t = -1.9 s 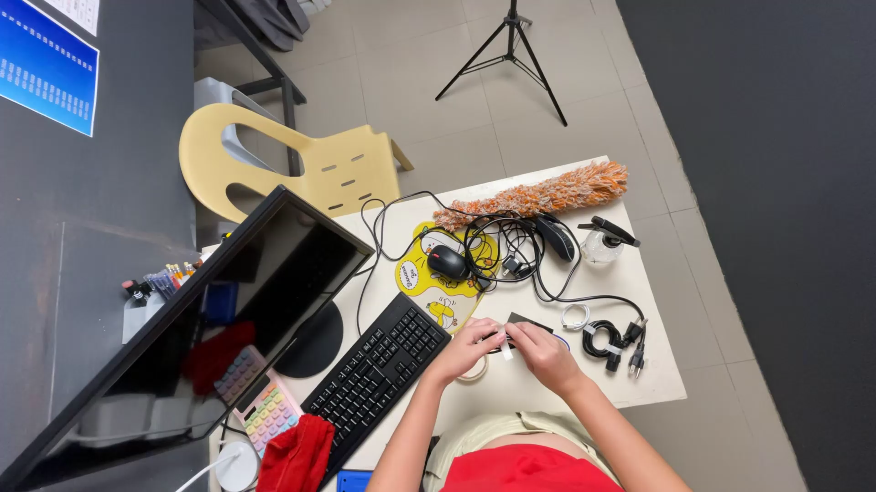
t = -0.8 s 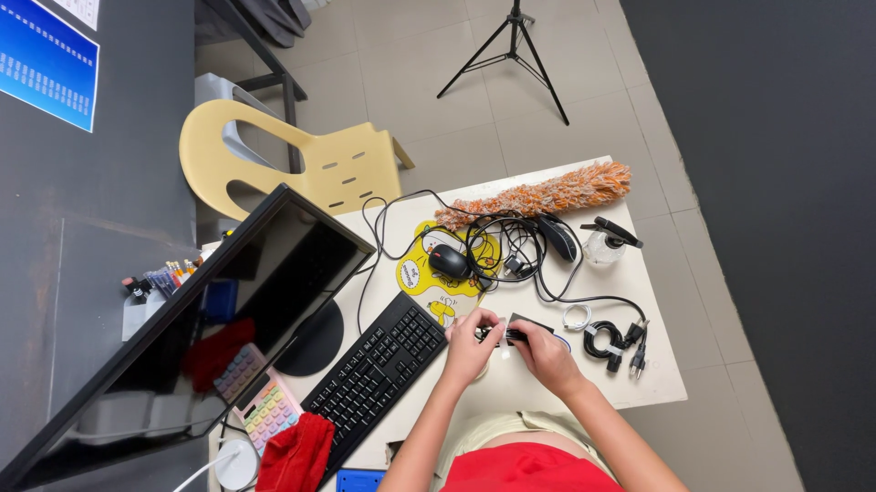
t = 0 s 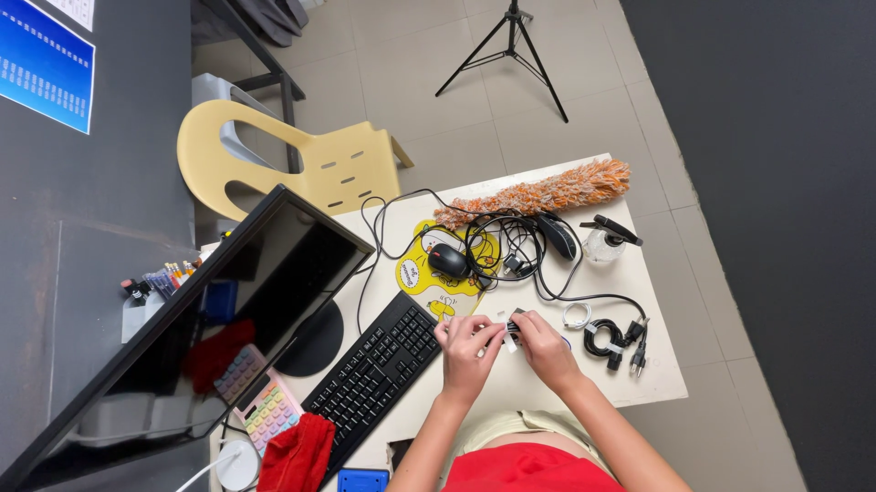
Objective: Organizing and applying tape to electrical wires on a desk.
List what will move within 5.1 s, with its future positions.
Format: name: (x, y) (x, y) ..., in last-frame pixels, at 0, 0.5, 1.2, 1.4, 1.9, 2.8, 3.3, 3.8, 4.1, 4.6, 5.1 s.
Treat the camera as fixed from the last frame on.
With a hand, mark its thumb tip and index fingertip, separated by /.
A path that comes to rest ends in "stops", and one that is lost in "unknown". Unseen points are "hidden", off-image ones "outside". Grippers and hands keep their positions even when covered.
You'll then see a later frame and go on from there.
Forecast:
coiled black cable: (504, 331) (506, 330) (502, 338) (503, 336) (501, 319) (494, 317) (489, 312) (486, 321) stops
left hand: (502, 336)/(502, 328) (507, 337)/(504, 324) (499, 351)/(498, 335) (500, 346)/(498, 332) (496, 329)/(503, 318) (499, 327)/(497, 324) (498, 322)/(484, 309) (484, 319)/(491, 319) (482, 320)/(492, 318) (481, 315)/(490, 311) (478, 311)/(488, 319)
right hand: (523, 335)/(514, 316) (524, 335)/(516, 317) (528, 335)/(501, 313) (521, 329)/(493, 306) (510, 326)/(517, 326) (505, 322)/(511, 330) (502, 323)/(505, 328) (515, 317)/(503, 291) (490, 332)/(490, 315) (494, 315)/(494, 308) (494, 314)/(489, 324)

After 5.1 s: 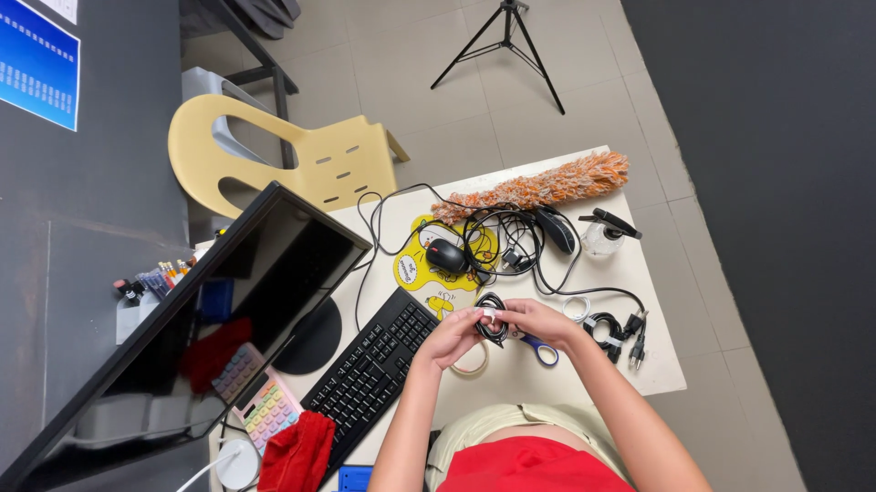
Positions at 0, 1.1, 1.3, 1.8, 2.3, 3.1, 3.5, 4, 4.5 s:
left hand: (479, 310)/(489, 318) (476, 308)/(486, 314) (479, 311)/(491, 315) (480, 309)/(488, 316) (485, 314)/(492, 318) (488, 315)/(480, 311) (482, 313)/(476, 303) (473, 304)/(480, 299) (482, 303)/(472, 300)
right hand: (496, 313)/(491, 323) (500, 336)/(483, 319) (503, 336)/(487, 322) (507, 319)/(489, 311) (496, 319)/(492, 312) (495, 318)/(499, 313) (491, 321)/(497, 316) (506, 310)/(502, 304) (501, 312)/(503, 306)

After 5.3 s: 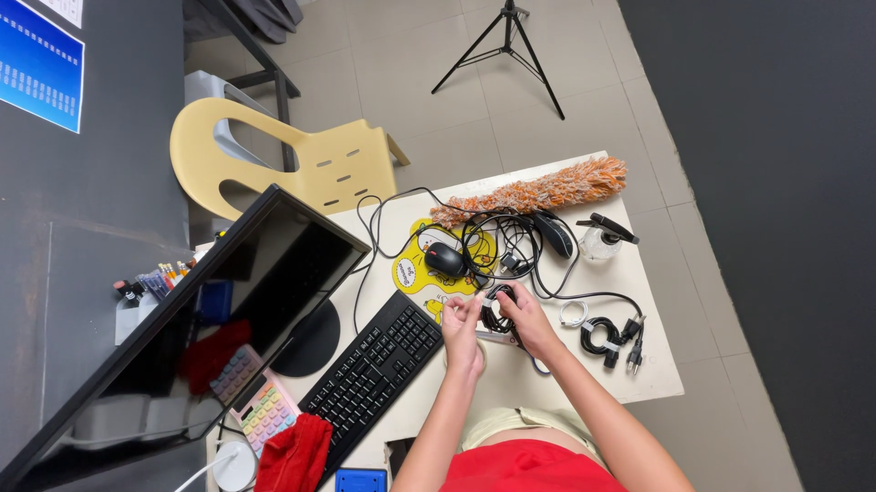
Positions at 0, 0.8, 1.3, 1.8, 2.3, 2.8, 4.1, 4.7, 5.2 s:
left hand: (476, 300)/(462, 302) (502, 305)/(495, 291) (492, 305)/(487, 289) (479, 300)/(473, 295) (483, 306)/(481, 299) (496, 316)/(487, 314) (490, 309)/(490, 323) (486, 312)/(486, 327) (480, 306)/(484, 321)
right hand: (499, 292)/(494, 288) (509, 289)/(505, 284) (497, 293)/(498, 291) (490, 315)/(489, 307) (493, 308)/(493, 300) (492, 326)/(497, 315) (498, 317)/(494, 296) (497, 323)/(488, 299) (501, 319)/(506, 308)

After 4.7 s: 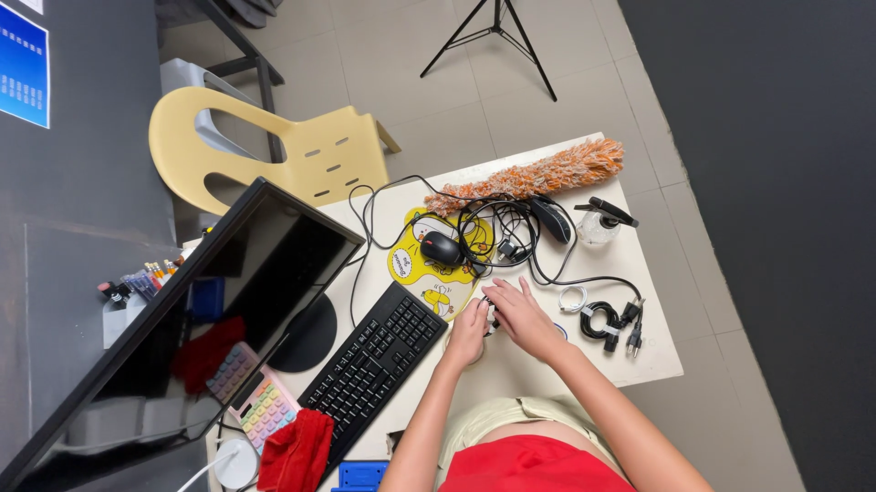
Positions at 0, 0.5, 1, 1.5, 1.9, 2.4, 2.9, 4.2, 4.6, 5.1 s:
coiled black cable: (490, 316) (486, 314) (484, 329) (498, 341) (490, 332) (492, 329) (494, 323) (493, 336) (490, 329) (489, 321)
left hand: (485, 303)/(484, 318) (478, 296)/(482, 312) (474, 315)/(476, 331) (494, 320)/(490, 338) (483, 315)/(486, 321) (482, 316)/(484, 323) (492, 330)/(499, 319) (493, 320)/(492, 310) (492, 318)/(492, 326) (485, 309)/(487, 325)
right hand: (496, 314)/(486, 290) (500, 310)/(505, 298) (503, 319)/(502, 310) (505, 319)/(499, 316) (499, 317)/(496, 309) (505, 316)/(500, 301) (508, 313)/(494, 298) (497, 333)/(475, 307) (497, 325)/(483, 303) (502, 324)/(496, 293)

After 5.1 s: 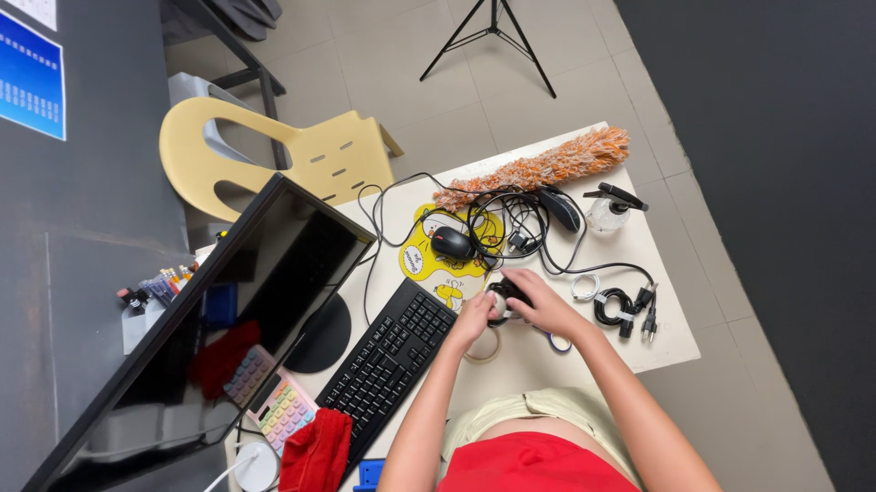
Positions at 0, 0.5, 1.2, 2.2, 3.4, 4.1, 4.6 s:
coiled black cable: (497, 302) (485, 308) (467, 302) (485, 304) (499, 286) (526, 279) (524, 277)
roll of masking tape: (482, 344) (482, 344) (494, 338) (536, 315) (609, 306) (655, 288) (655, 292)
left hand: (492, 292)/(495, 308) (477, 296)/(480, 313) (457, 294)/(467, 304) (478, 302)/(489, 311) (488, 287)/(501, 289) (518, 276)/(531, 283) (516, 275)/(529, 282)
right hand: (511, 302)/(503, 272) (507, 322)/(504, 323) (515, 362)/(513, 357) (527, 316)/(518, 308) (570, 303)/(555, 303) (585, 303)/(570, 296) (577, 305)/(577, 300)

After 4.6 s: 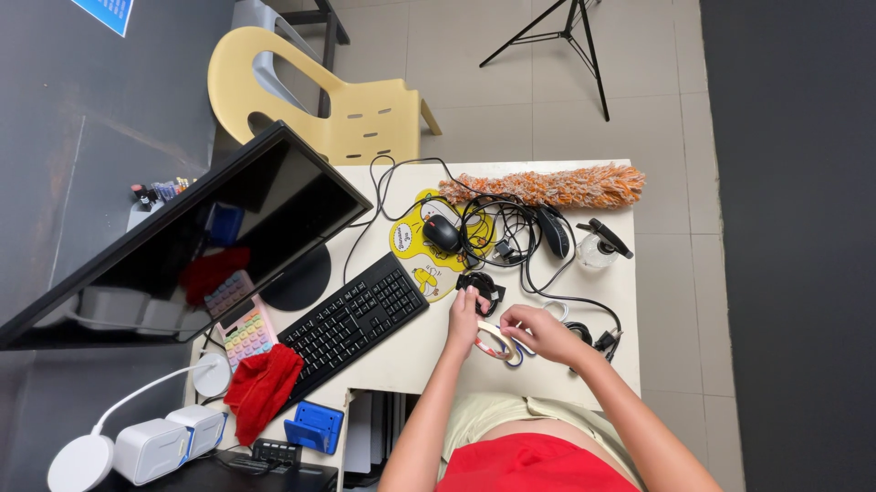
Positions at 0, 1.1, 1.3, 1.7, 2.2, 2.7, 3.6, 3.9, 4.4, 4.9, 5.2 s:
coiled black cable: (476, 292) (473, 293) (474, 292) (453, 304) (470, 294) (473, 285) (483, 291) (484, 292) (479, 290) (475, 291) (468, 290)
roll of masking tape: (494, 340) (492, 335) (493, 332) (505, 330) (494, 317) (488, 310) (501, 314) (500, 318) (499, 316) (502, 329) (495, 324)
left hand: (469, 288)/(479, 298) (462, 288)/(473, 295) (463, 289)/(473, 296) (443, 302)/(453, 308) (468, 296)/(478, 301) (473, 285)/(478, 297) (480, 294)/(502, 296) (481, 294)/(499, 297) (497, 302)/(490, 294) (498, 306)/(482, 299) (491, 305)/(475, 295)
right hand: (504, 333)/(506, 328) (498, 325)/(499, 321) (499, 317)/(500, 314) (504, 304)/(505, 299) (499, 300)/(504, 296) (489, 305)/(492, 300) (511, 291)/(512, 272) (522, 279)/(537, 254) (508, 316)/(504, 293) (509, 312)/(512, 312) (505, 353)/(517, 338)

